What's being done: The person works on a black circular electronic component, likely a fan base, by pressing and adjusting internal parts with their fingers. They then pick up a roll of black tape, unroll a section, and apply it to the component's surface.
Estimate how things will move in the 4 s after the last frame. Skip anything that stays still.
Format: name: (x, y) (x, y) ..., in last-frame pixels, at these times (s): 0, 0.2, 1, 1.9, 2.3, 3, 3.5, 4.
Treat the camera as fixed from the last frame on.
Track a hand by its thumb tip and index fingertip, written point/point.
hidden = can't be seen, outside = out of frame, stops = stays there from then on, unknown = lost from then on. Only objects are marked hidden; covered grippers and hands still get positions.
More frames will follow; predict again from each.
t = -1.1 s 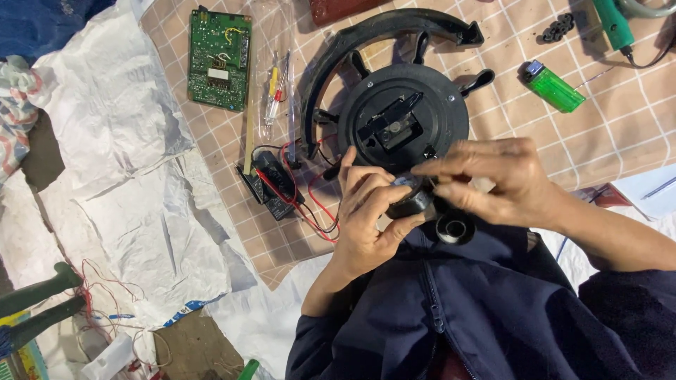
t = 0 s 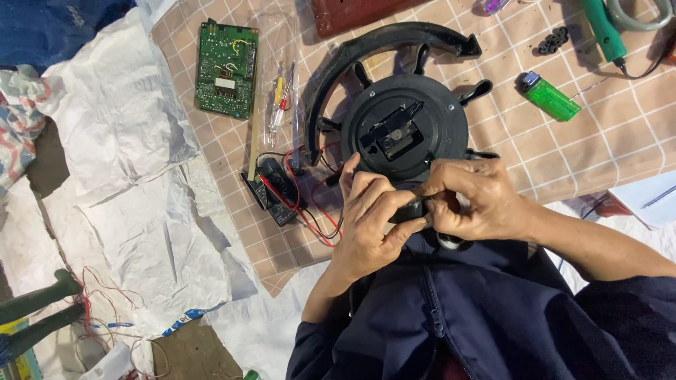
roll of black tape: (409, 207) (410, 205) (411, 207) (403, 203) (399, 191) (401, 180) (394, 182) (397, 187)
left hand: (427, 215)/(417, 200) (428, 216)/(417, 199) (428, 218)/(415, 204) (419, 219)/(404, 201) (424, 205)/(405, 190) (419, 185)/(411, 187) (430, 194)/(402, 184) (424, 200)/(402, 190)
right hand: (425, 194)/(430, 201) (425, 188)/(429, 201) (431, 193)/(430, 202) (434, 176)/(427, 180) (427, 192)/(424, 184) (429, 180)/(435, 176) (425, 185)/(428, 166) (438, 165)/(435, 165)

